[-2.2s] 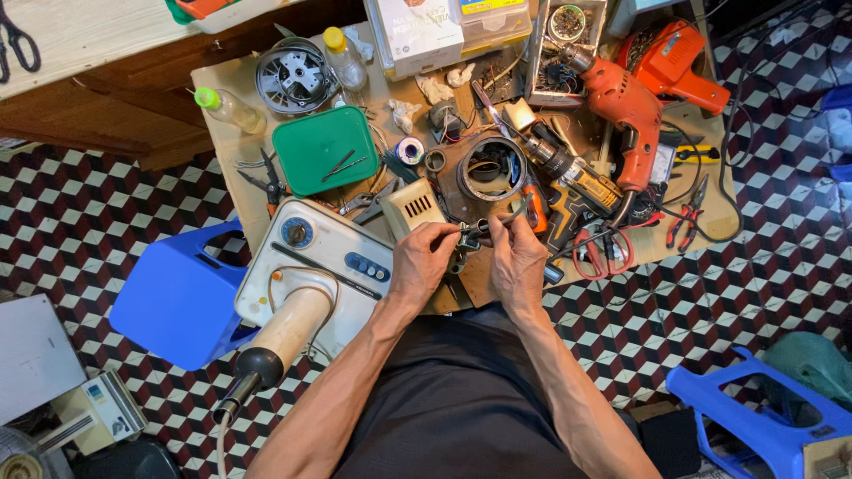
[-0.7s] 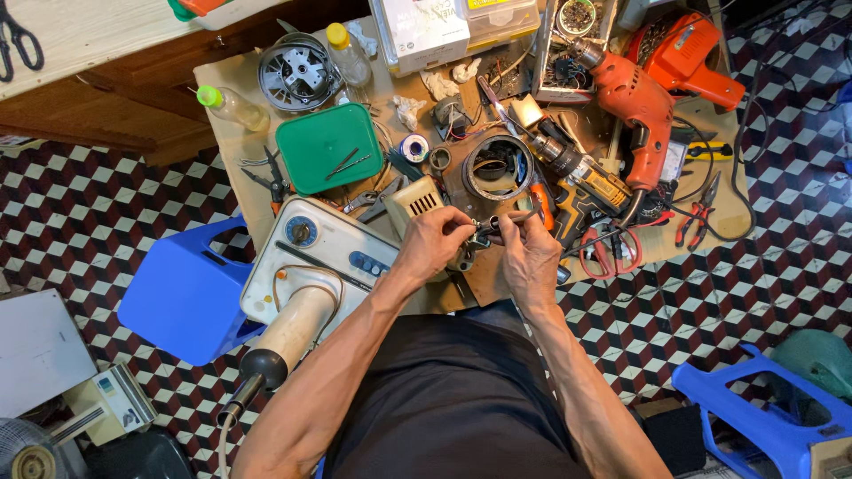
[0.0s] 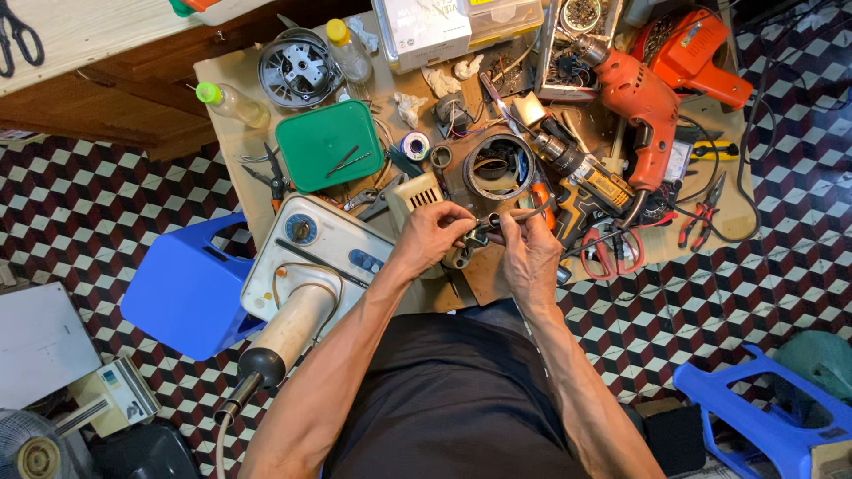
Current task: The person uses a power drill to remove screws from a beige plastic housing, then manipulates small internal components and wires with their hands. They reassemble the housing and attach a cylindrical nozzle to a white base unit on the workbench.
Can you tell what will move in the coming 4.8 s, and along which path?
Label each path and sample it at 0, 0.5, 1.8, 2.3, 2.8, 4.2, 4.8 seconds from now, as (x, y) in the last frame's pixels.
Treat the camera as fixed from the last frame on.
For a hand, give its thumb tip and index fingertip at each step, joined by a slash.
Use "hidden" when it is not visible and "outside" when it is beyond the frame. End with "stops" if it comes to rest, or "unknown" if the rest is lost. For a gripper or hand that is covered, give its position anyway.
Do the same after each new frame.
beige fan motor housing: (421, 210) (418, 213) (410, 238) (391, 247) (552, 200) (326, 243) (400, 208)
left hand: (470, 223)/(472, 220) (468, 225)/(472, 217) (431, 255)/(376, 223) (432, 299)/(320, 228) (543, 330)/(507, 229) (421, 327)/(400, 303) (472, 373)/(411, 304)
right hand: (505, 216)/(503, 216) (513, 214)/(507, 214) (475, 251)/(480, 240) (674, 310)/(676, 274) (524, 331)/(504, 293) (532, 382)/(492, 344) (540, 376)/(466, 340)

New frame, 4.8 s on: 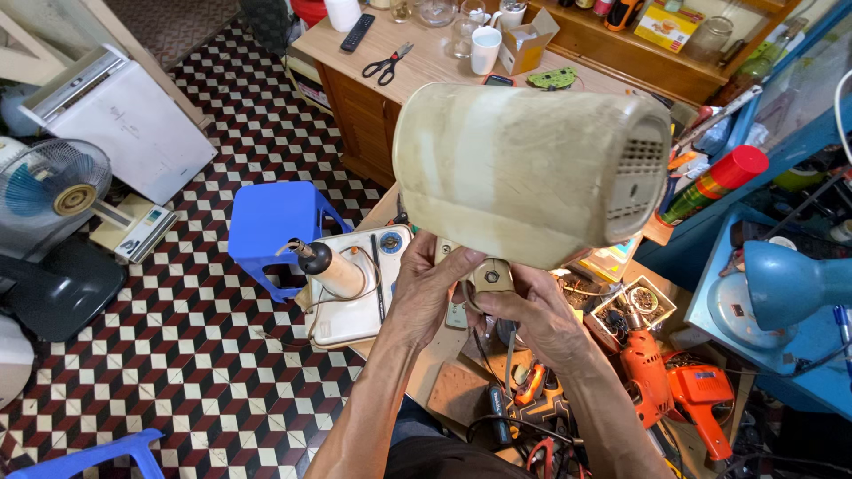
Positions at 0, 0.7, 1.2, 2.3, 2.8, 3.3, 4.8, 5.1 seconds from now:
beige fan motor housing: (526, 176) (433, 164) (450, 154) (380, 154) (376, 163) (362, 165) (371, 211) (367, 205)
left hand: (476, 252)/(475, 227) (448, 236)/(457, 227) (433, 209)/(444, 206) (465, 212)/(481, 200) (447, 203)/(459, 200) (415, 224)/(457, 192) (420, 223)/(450, 206) (421, 219)/(449, 202)
right hand: (484, 302)/(468, 271) (451, 280)/(463, 250) (444, 272)/(447, 240) (437, 265)/(491, 213) (434, 283)/(466, 226) (492, 294)/(489, 270) (471, 349)/(454, 338) (485, 358)/(471, 343)

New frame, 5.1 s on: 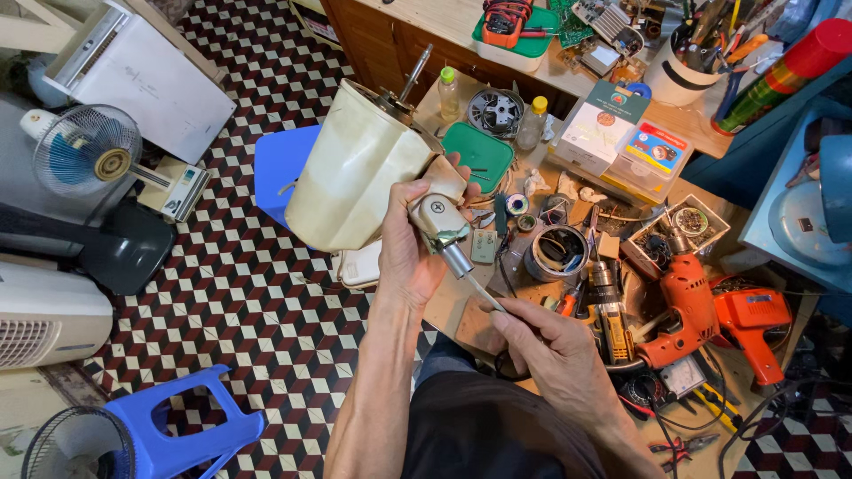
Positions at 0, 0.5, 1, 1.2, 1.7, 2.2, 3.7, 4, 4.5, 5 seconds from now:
beige fan motor housing: (362, 170) (233, 179) (203, 124) (169, 106) (145, 112) (172, 130) (297, 62) (458, 184) (456, 265) (466, 285)
white fan base with telescopic column: (359, 266) (359, 266) (359, 266) (359, 266) (300, 205) (314, 206) (355, 211) stops
left hand: (422, 179)/(453, 157) (342, 210)/(339, 197) (275, 140)/(276, 138) (245, 122)/(258, 111) (200, 116)/(222, 88) (229, 120)/(241, 107) (350, 117)/(375, 101) (478, 227)/(500, 228) (484, 249)/(508, 249) (478, 257)/(520, 256)
right hand: (504, 321)/(489, 307) (482, 324)/(478, 307) (363, 189)/(361, 183) (343, 177)/(337, 166) (301, 193)/(296, 175) (308, 180)/(314, 173) (449, 88)/(444, 80) (511, 202)/(491, 217) (498, 290)/(508, 285) (506, 283)/(512, 283)

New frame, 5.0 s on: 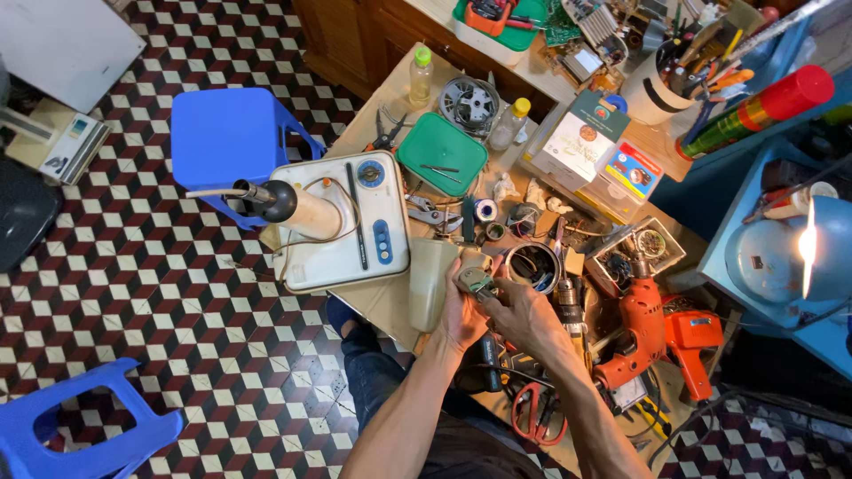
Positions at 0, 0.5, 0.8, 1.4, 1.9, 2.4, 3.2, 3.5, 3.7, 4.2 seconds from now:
beige fan motor housing: (437, 283) (460, 272) (477, 271) (463, 299) (445, 275) stops
white fan base with telescopic column: (326, 221) (326, 221) (326, 221) (283, 239) (230, 228) (271, 195) (302, 171) (335, 208) (310, 173) (319, 167)
left hand: (454, 261)/(499, 260) (479, 256)/(518, 273) (402, 283)/(414, 286) (315, 240)/(301, 203) (298, 245)/(287, 207) (312, 243)/(312, 230) (350, 193)/(353, 193) (348, 189)/(351, 188) stops
right hand: (486, 299)/(490, 294) (520, 292)/(516, 294) (530, 302)/(533, 298) (474, 311)/(486, 299) (257, 223)/(277, 199) (270, 184)/(295, 198) (266, 155)/(284, 177) (333, 162)/(337, 180) (306, 150)/(317, 181) (296, 169)/(316, 191)

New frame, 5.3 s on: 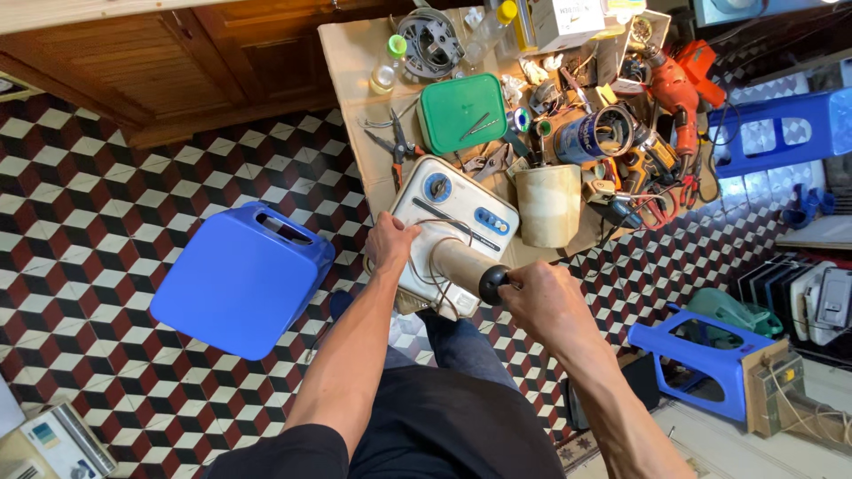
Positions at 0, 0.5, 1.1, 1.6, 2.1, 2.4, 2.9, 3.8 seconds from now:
white fan base with telescopic column: (447, 249) (446, 251) (445, 261) (448, 265) (466, 283) (472, 290) stops
left hand: (419, 228)/(398, 228) (418, 228)/(397, 227) (504, 318)/(508, 275) (517, 307)/(519, 282) (517, 311)/(519, 287) (517, 314)/(521, 290) (516, 312)/(522, 292) (513, 324)/(514, 290)
right hand: (507, 288)/(508, 283) (509, 289)/(511, 296) (513, 290)/(513, 296) (521, 288)/(537, 283) (569, 345)/(575, 317) (571, 351)/(581, 331) (558, 347)/(572, 312) (549, 329)/(567, 318)

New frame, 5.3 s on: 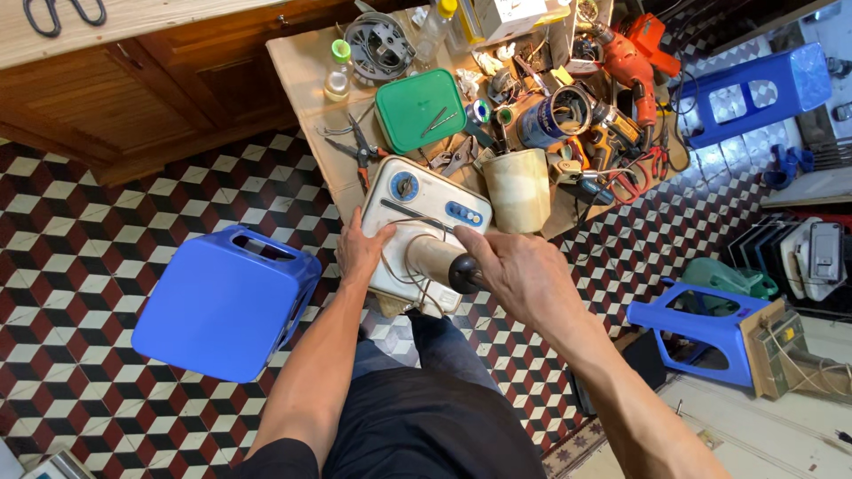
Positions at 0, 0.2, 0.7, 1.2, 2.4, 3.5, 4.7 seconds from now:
white fan base with telescopic column: (425, 246) (424, 245) (421, 245) (443, 274) (561, 287) (534, 300) (538, 302)
left hand: (396, 229)/(358, 207) (396, 227)/(358, 205) (391, 226)/(355, 202) (407, 219)/(394, 197) (543, 328)/(521, 300) (574, 363)/(566, 359) (571, 353)/(548, 343)
right hand: (470, 239)/(479, 256) (463, 231)/(484, 268) (498, 225)/(517, 276) (555, 203)/(515, 254) (611, 352)/(607, 325) (555, 342)/(538, 307) (540, 325)/(522, 291)

